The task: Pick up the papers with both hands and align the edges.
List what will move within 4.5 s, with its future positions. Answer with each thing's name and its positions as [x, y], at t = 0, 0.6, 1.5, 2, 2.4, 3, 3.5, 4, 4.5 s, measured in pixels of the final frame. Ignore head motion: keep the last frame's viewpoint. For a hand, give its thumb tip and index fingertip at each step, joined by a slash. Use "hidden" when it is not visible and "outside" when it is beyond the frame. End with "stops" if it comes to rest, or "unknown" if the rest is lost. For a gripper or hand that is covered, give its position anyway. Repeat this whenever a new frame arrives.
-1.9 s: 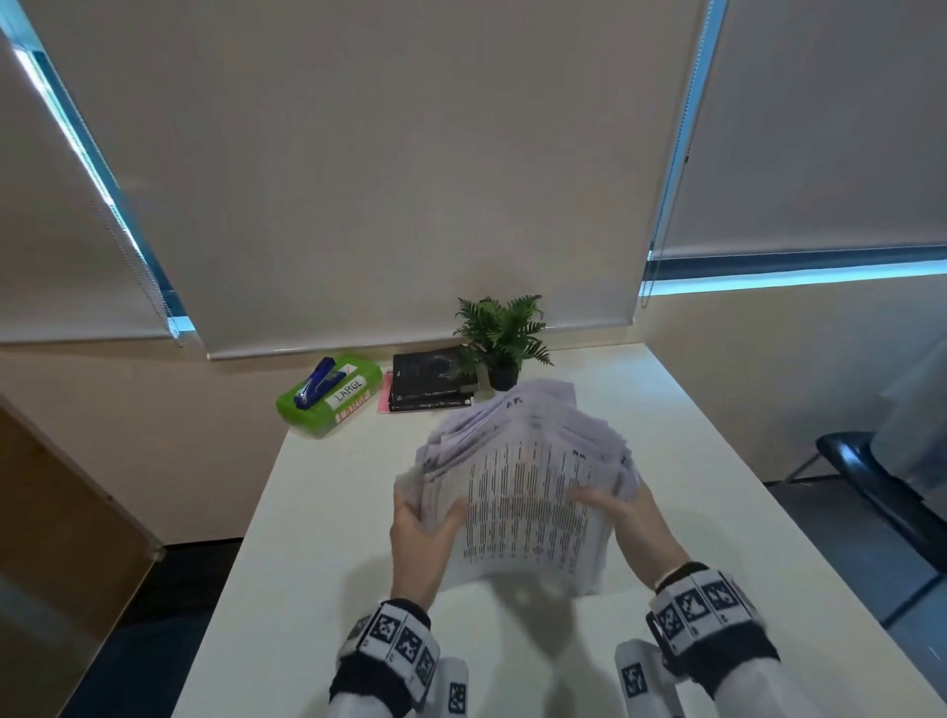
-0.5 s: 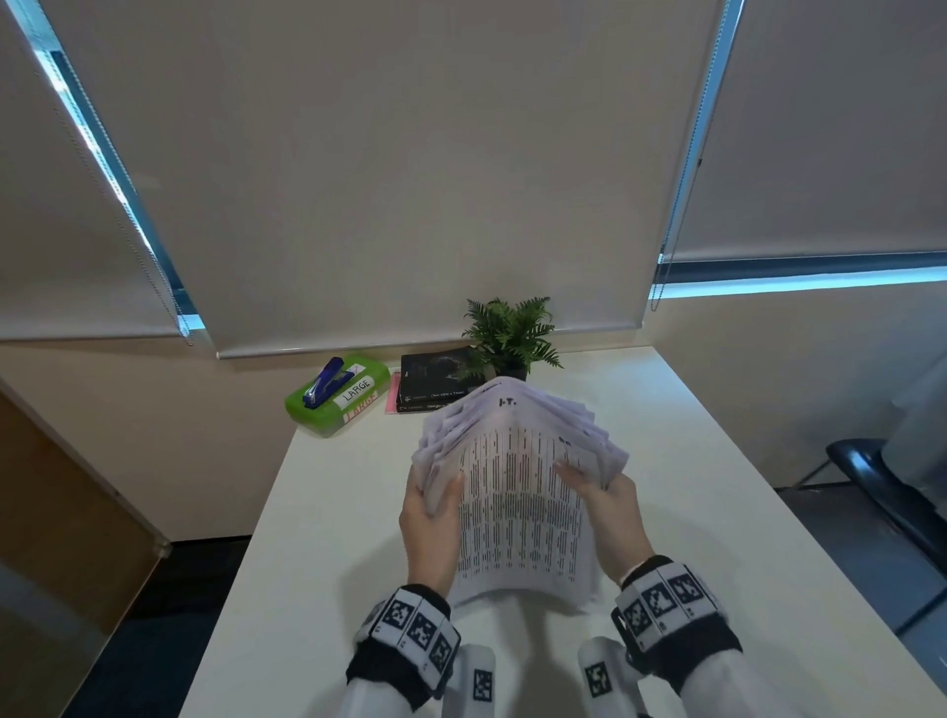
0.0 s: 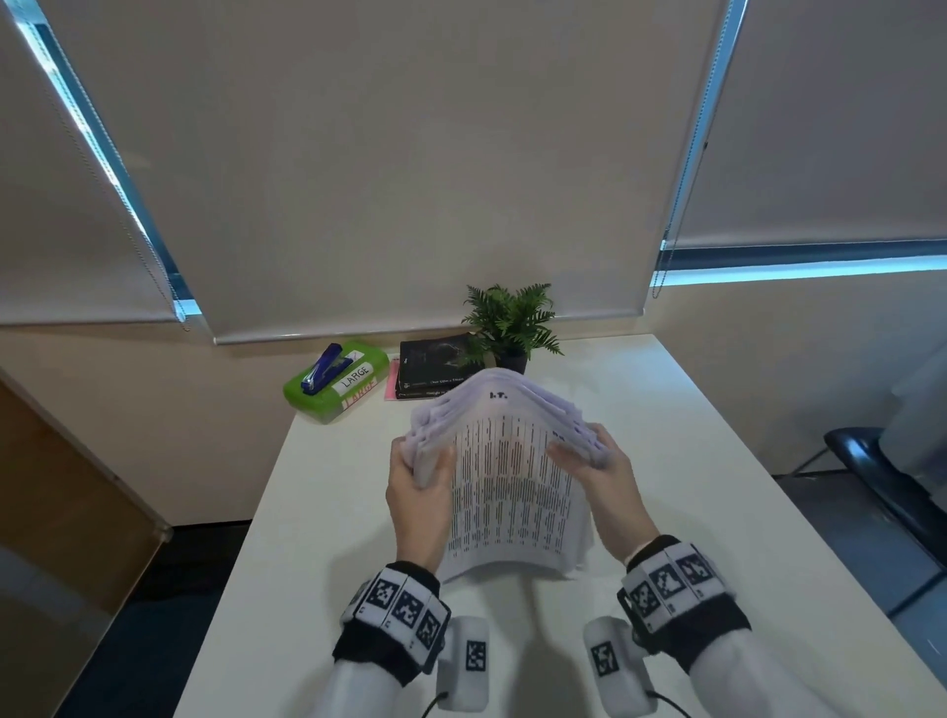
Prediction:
stack of printed papers: [507, 475] [495, 477] [500, 472] [497, 468] [500, 474] [501, 480] [500, 472] [512, 487] [527, 543]
left hand: [457, 452]/[440, 441] [456, 484]/[435, 474] [448, 436]/[424, 427] [434, 400]/[437, 394] [438, 398]/[436, 408] [448, 450]/[419, 423] [452, 470]/[439, 451] [495, 435]/[486, 410] [458, 529]/[452, 511]
right hand: [547, 447]/[554, 429] [537, 482]/[539, 455] [544, 441]/[568, 412] [542, 418]/[528, 382] [555, 423]/[543, 390] [550, 424]/[558, 420] [552, 437]/[556, 430] [539, 440]/[532, 426] [590, 512]/[582, 502]

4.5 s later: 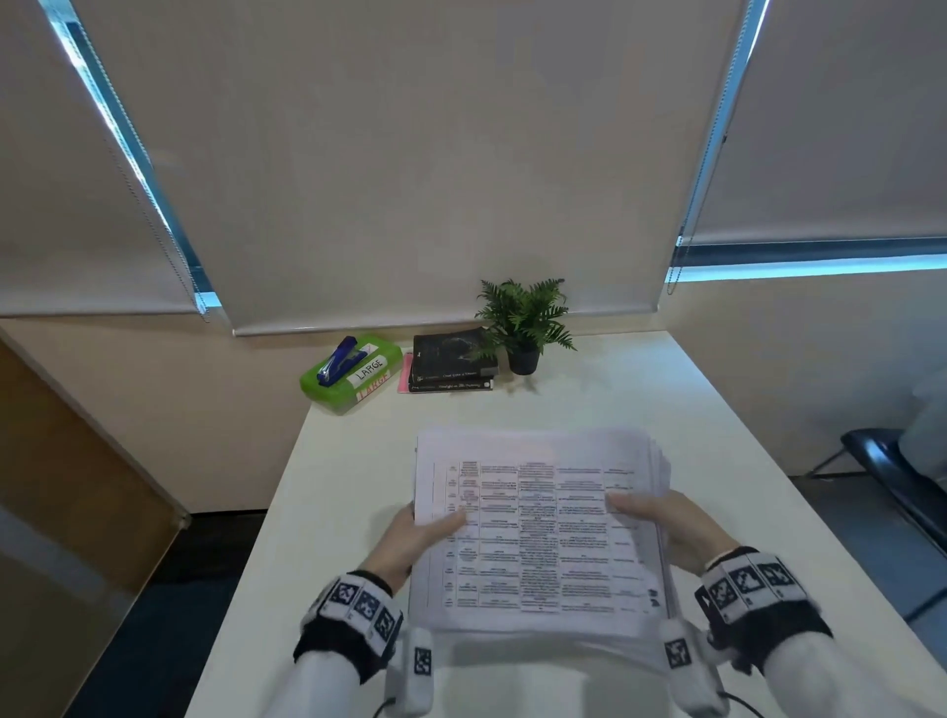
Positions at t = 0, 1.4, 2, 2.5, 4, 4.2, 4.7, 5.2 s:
stack of printed papers: [539, 533] [516, 513] stops
left hand: [470, 518]/[465, 501] [418, 441]/[415, 474] [427, 442]/[431, 456] [427, 448]/[430, 452] [456, 480]/[457, 472] [456, 479]/[453, 473] [443, 481]/[424, 451] [450, 497]/[437, 484]
right hand: [601, 503]/[593, 495] [587, 487]/[584, 443] [583, 480]/[580, 441] [609, 487]/[578, 438] [605, 468]/[582, 440] [594, 476]/[577, 442] [600, 470]/[591, 470] [581, 493]/[584, 474]

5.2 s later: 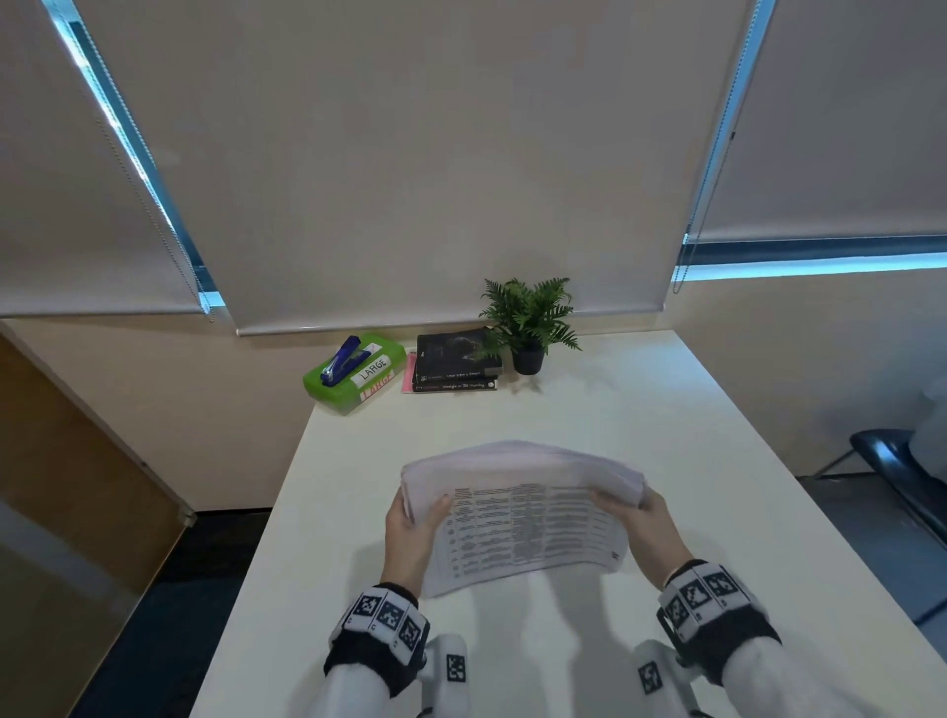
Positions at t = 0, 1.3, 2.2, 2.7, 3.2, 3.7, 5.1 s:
left hand: [454, 499]/[441, 487] [443, 456]/[422, 448] [522, 431]/[509, 427] [472, 470]/[464, 448] [480, 471]/[451, 460] [412, 467]/[415, 462] [569, 457]/[559, 431]
right hand: [587, 496]/[590, 477] [605, 489]/[583, 460] [563, 463]/[549, 445] [587, 494]/[574, 479] [558, 479]/[558, 454] [561, 469]/[559, 456] [574, 452]/[558, 447]

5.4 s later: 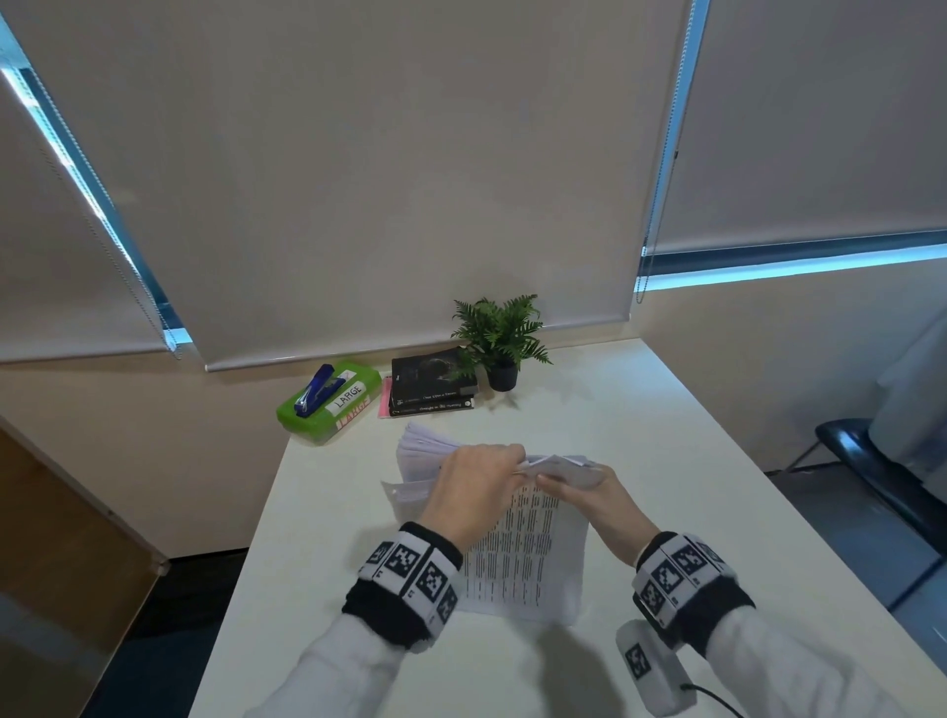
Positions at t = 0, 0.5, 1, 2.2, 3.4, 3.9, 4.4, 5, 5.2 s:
stack of printed papers: [513, 533] [505, 536] [521, 568] [499, 630] [492, 633] [506, 587] [493, 501] [483, 485] [483, 507]
left hand: [533, 465]/[516, 468] [525, 476]/[522, 461] [383, 494]/[445, 485] [452, 623]/[422, 590] [444, 602]/[432, 600] [455, 578]/[431, 527] [454, 526]/[414, 492] [434, 481]/[422, 465] [443, 496]/[421, 478]
right hand: [536, 478]/[520, 475] [540, 467]/[528, 460] [577, 454]/[555, 436] [522, 491]/[529, 498] [523, 504]/[525, 500] [556, 539]/[548, 534] [530, 491]/[533, 461] [523, 467]/[521, 453] [515, 495]/[520, 462]

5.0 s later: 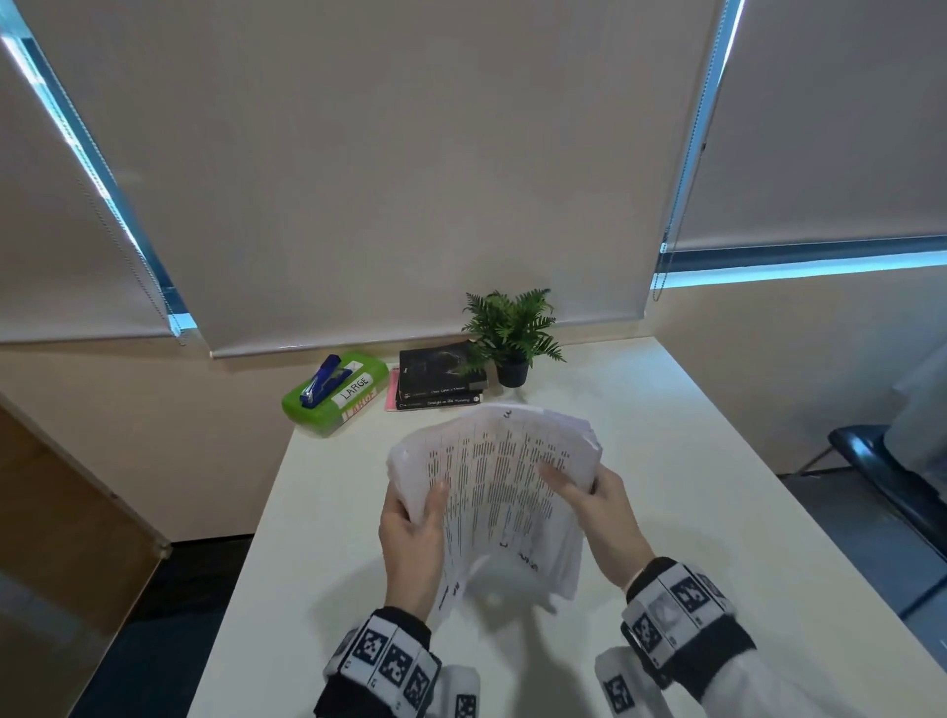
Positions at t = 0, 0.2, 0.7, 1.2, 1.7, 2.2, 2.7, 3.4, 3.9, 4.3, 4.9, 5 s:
stack of printed papers: [497, 490] [496, 511] [489, 493] [490, 467] [497, 485] [495, 492] [489, 498] [526, 550] [521, 539] [519, 537] [512, 541] [526, 527]
left hand: [446, 484]/[434, 467] [454, 498]/[431, 478] [459, 505]/[446, 492] [459, 501]/[448, 486] [466, 502]/[455, 485] [467, 523]/[457, 509] [467, 523]/[459, 508] [461, 541]/[457, 531] [458, 560]/[452, 531] [457, 560]/[453, 532] [458, 548]/[451, 541] [449, 533]/[439, 534]
right hand: [539, 472]/[537, 457] [530, 501]/[535, 466] [524, 476]/[536, 448] [524, 460]/[523, 445] [532, 473]/[527, 454] [538, 461]/[538, 443] [478, 455]/[470, 453] [588, 547]/[572, 518] [584, 539]/[574, 504] [595, 521]/[599, 500] [521, 506]/[518, 509] [539, 496]/[541, 496]

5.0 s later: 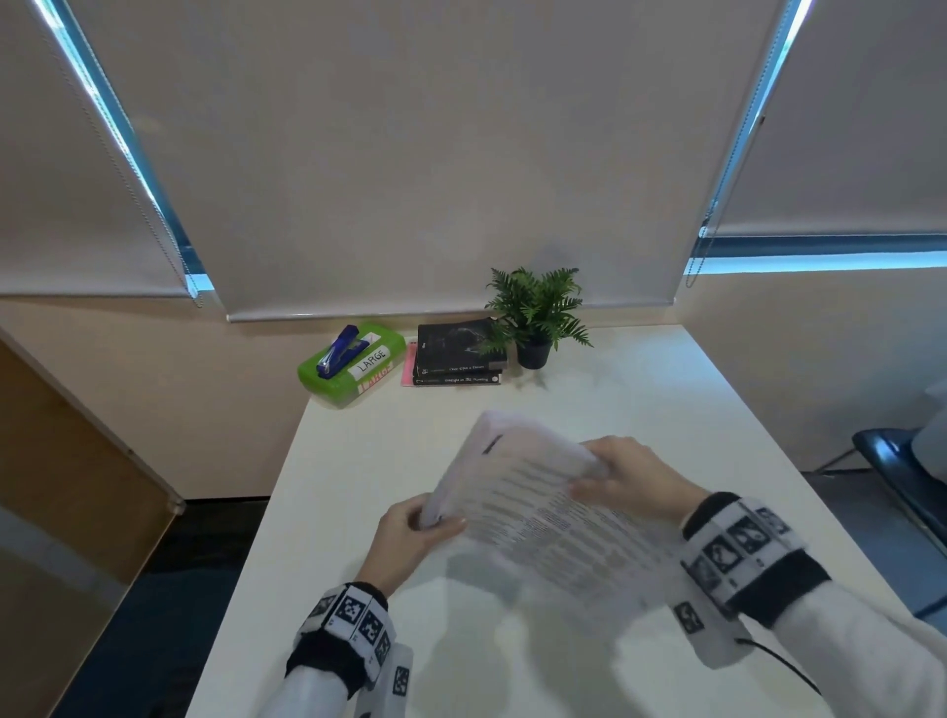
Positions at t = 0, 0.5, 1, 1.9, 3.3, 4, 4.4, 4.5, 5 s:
stack of printed papers: [550, 518] [554, 587] [544, 488] [546, 610] [548, 613] [550, 611] [553, 614] [555, 615] [542, 611]
left hand: [469, 519]/[458, 518] [499, 559]/[505, 548] [519, 506]/[495, 488] [528, 619]/[508, 601] [521, 559]/[516, 535] [528, 557]/[507, 510] [529, 556]/[509, 501] [529, 558]/[508, 501] [529, 628]/[507, 585]
right hand: [566, 488]/[568, 488] [598, 588]/[583, 586] [571, 519]/[570, 499] [572, 604]/[581, 599] [558, 552]/[550, 536] [549, 547]/[585, 482] [547, 546]/[591, 481] [548, 547]/[596, 481] [538, 617]/[551, 588]

